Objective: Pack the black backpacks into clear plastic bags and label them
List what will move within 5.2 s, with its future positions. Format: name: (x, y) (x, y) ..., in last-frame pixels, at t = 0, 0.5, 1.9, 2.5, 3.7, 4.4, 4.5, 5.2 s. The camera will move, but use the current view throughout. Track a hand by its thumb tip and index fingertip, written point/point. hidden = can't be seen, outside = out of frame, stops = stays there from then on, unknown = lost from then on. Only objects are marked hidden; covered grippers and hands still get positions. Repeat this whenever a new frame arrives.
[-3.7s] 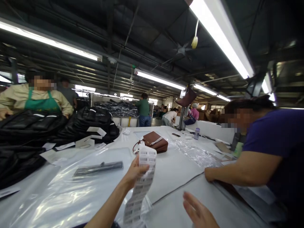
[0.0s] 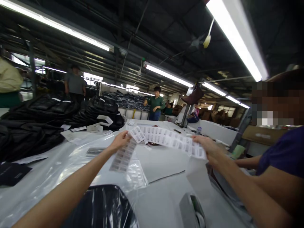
strip of barcode labels: (164, 137) (161, 187) (156, 204) (162, 172) (155, 197) (154, 204) (154, 203) (150, 194)
left hand: (134, 137)/(134, 138) (144, 146)/(143, 140) unknown
right hand: (192, 138)/(191, 140) (169, 175)/(168, 180) (170, 188)/(171, 195) (173, 162)/(173, 165) (170, 191)/(167, 184) (170, 194)/(169, 189) (169, 193)/(168, 189) (169, 189)/(168, 191)

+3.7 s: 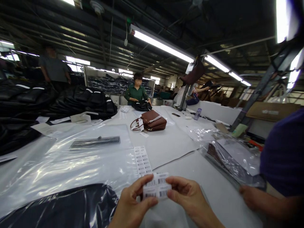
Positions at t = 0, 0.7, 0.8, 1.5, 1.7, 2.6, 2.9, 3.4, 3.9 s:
strip of barcode labels: (153, 185) (152, 192) (153, 191) (148, 182) (148, 181) (155, 174) stops
small barcode sticker: hidden hidden hidden (164, 191) (166, 187) outside outside outside outside
left hand: (155, 199)/(152, 179) (157, 202)/(155, 194) (157, 200)/(156, 195) (153, 192)/(152, 204) (156, 192)/(152, 199) (97, 164)/(104, 157) unknown
right hand: (168, 194)/(165, 182) (169, 195)/(167, 187) (168, 194)/(166, 187) (168, 190)/(166, 191) (169, 186)/(168, 187) unknown

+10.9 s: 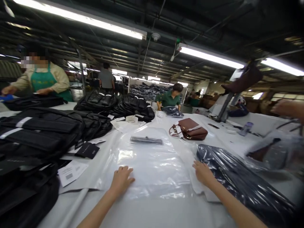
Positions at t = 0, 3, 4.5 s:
black backpack: (24, 199) outside outside
right hand: (199, 170)/(193, 168) outside outside/(124, 225)

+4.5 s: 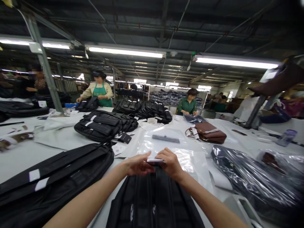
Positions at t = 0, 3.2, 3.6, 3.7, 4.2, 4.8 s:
black backpack: (153, 201) (158, 168) stops
left hand: (151, 152)/(151, 159) (151, 160)/(154, 157) (147, 155)/(147, 157) (147, 153)/(147, 156) (154, 149)/(153, 147) (158, 142)/(156, 144)
right hand: (156, 158)/(156, 160) (189, 164)/(186, 162) (179, 161)/(179, 160) (175, 161)/(175, 161) (174, 146)/(174, 151) (172, 152)/(174, 143)

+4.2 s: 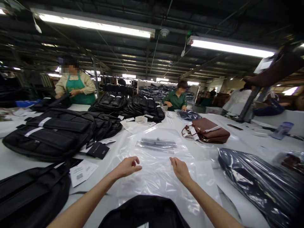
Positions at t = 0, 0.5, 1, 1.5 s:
left hand: (141, 170)/(140, 165) (146, 157)/(143, 159) (114, 162)/(110, 162) (109, 196)/(104, 189)
right hand: (171, 159)/(172, 166) (169, 170)/(171, 155) (188, 179)/(190, 176) (189, 174)/(192, 171)

